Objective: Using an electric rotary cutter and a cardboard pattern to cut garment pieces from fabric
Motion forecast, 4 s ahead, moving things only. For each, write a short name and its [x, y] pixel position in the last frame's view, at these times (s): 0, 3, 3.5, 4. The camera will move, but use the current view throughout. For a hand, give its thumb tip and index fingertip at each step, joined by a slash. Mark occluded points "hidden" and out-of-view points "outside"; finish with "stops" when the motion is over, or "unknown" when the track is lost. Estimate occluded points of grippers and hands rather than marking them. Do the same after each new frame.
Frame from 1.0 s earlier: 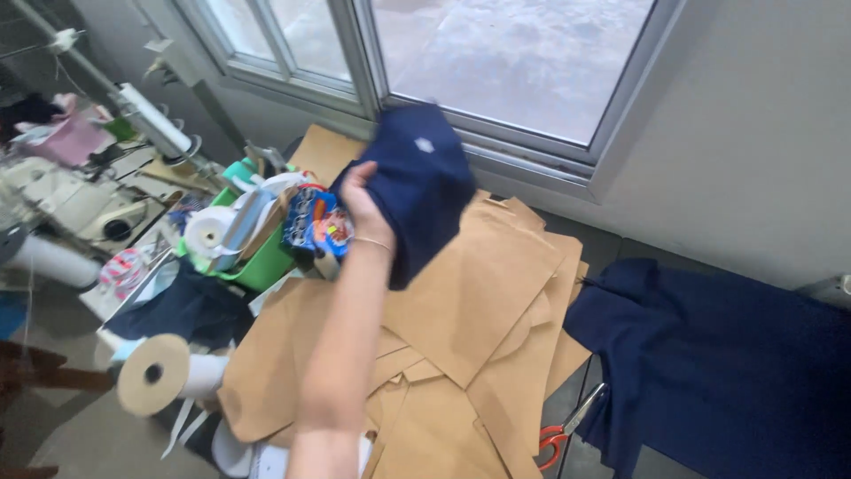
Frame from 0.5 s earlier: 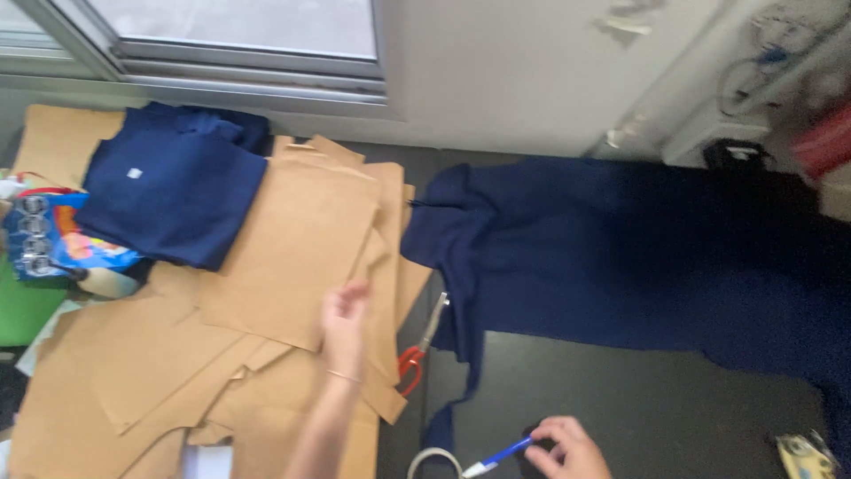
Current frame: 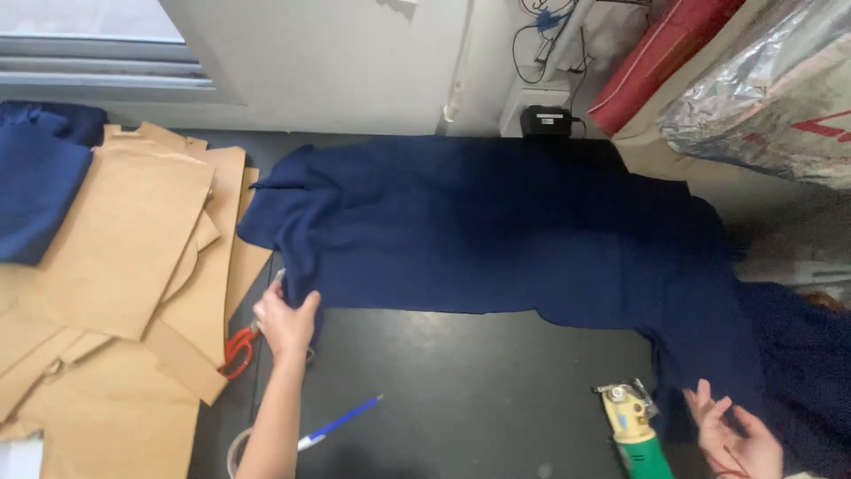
large navy fabric sheet: [505, 239] [529, 333] stops
green electric rotary cutter: [636, 436] outside outside outside
left hand: [315, 296]/[280, 285] outside/[293, 474] outside/[287, 464] [303, 478]/outside
right hand: [726, 408]/[693, 394] outside unknown

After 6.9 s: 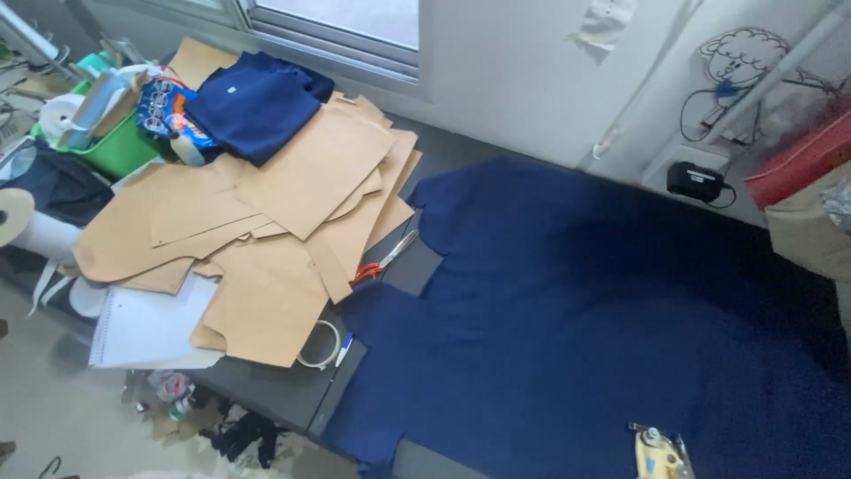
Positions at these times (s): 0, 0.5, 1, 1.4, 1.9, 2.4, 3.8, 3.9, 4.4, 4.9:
long cardboard garment pattern: hidden hidden hidden [199, 298] [215, 271] [147, 296] [228, 394] [273, 358] [597, 414] [591, 421]

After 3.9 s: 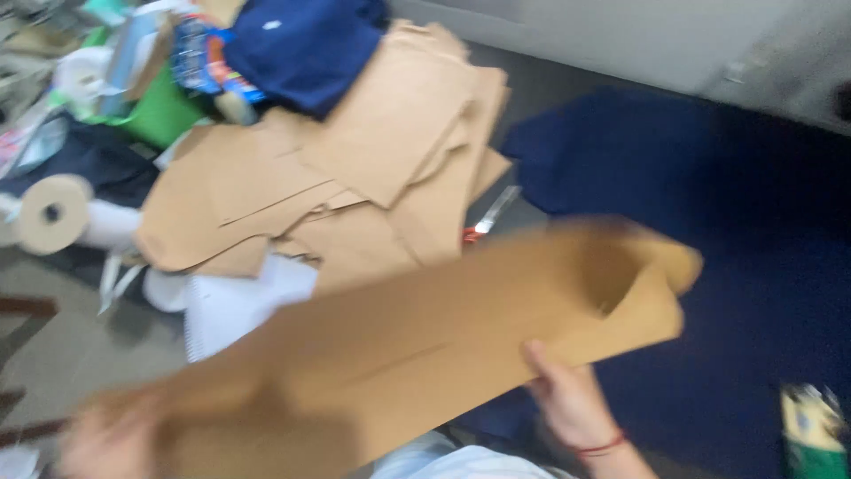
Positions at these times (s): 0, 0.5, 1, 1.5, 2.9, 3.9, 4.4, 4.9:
long cardboard garment pattern: [399, 353] [784, 391] [762, 394] [718, 378] [700, 373] stops
left hand: [170, 392]/[154, 382] [566, 331]/[534, 296] [546, 349]/[534, 342] [542, 346]/[527, 334] [552, 340]/[532, 331] [541, 316]/[545, 307] [532, 317]/[543, 310] [519, 315]/[512, 310]
right hand: [531, 353]/[535, 329] [798, 445]/[808, 433] [788, 478]/[791, 465] outside outside outside outside outside

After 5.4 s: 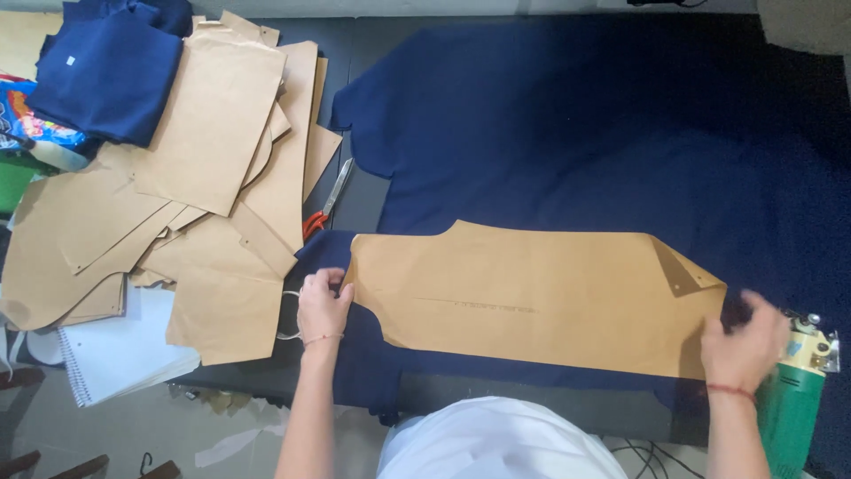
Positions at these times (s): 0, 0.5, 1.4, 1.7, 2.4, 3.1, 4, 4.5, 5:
long cardboard garment pattern: [539, 295] [564, 282] [530, 295] [541, 300] [545, 300] [550, 302] [531, 294] stops
left hand: [348, 287]/[341, 275] [302, 266]/[295, 262] [354, 288]/[349, 278] [356, 288]/[359, 276] [354, 298]/[340, 304] [425, 321]/[391, 283] [437, 311]/[387, 267] [441, 308]/[390, 263] [429, 309]/[375, 268]
right hand: [712, 319]/[749, 295] outside [701, 332]/[740, 314] [696, 349]/[736, 328] [696, 346]/[729, 327] [713, 344]/[735, 328] [654, 288]/[658, 269] [681, 292]/[715, 265] [637, 341]/[671, 321]

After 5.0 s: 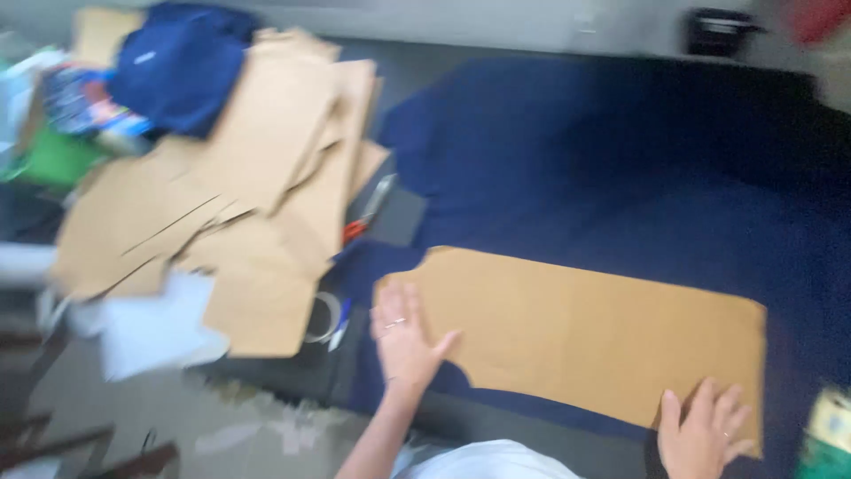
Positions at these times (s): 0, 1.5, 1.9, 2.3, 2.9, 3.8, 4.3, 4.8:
green electric rotary cutter: [827, 442] [827, 442] [827, 442] [827, 442] [838, 469] outside outside outside
narrow cardboard strip: hidden [283, 245] [283, 245] [345, 259] stops
left hand: [455, 333]/[409, 286] [254, 290]/[255, 262] [259, 288]/[264, 282] [382, 327]/[364, 291] [428, 353]/[425, 318] outside outside outside
right hand: [667, 394]/[705, 379] [388, 330]/[387, 307] [388, 330]/[387, 308] [460, 313]/[448, 300] [803, 466]/outside outside outside outside

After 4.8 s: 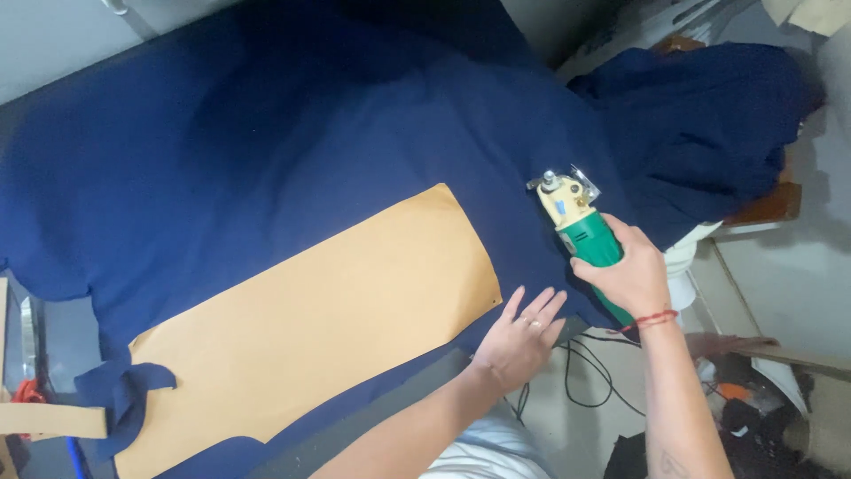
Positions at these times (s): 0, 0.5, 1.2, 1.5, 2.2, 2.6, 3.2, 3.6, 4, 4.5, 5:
green electric rotary cutter: [585, 237] [665, 268] [709, 294] [721, 310] [708, 284] [718, 292] [714, 291] [701, 292] [698, 295] [717, 308] [742, 351]
left hand: [537, 342]/[559, 325] [563, 292]/[586, 290] [575, 265]/[596, 276] [609, 322]/[600, 318] [592, 280]/[599, 281] [573, 257]/[603, 256] [591, 283]/[586, 281] [579, 313]/[575, 305] [592, 382]/[581, 380] [562, 372]/[581, 337] [609, 228]/[601, 181]
right hand: [569, 264]/[599, 218] [640, 291]/[677, 246] [673, 309]/[712, 271] [683, 324]/[730, 290] [666, 300]/[709, 264] [672, 307]/[718, 274] [670, 308]/[715, 276] [661, 308]/[706, 278] [658, 311]/[700, 278] [670, 322]/[719, 290] [688, 362]/[737, 345]

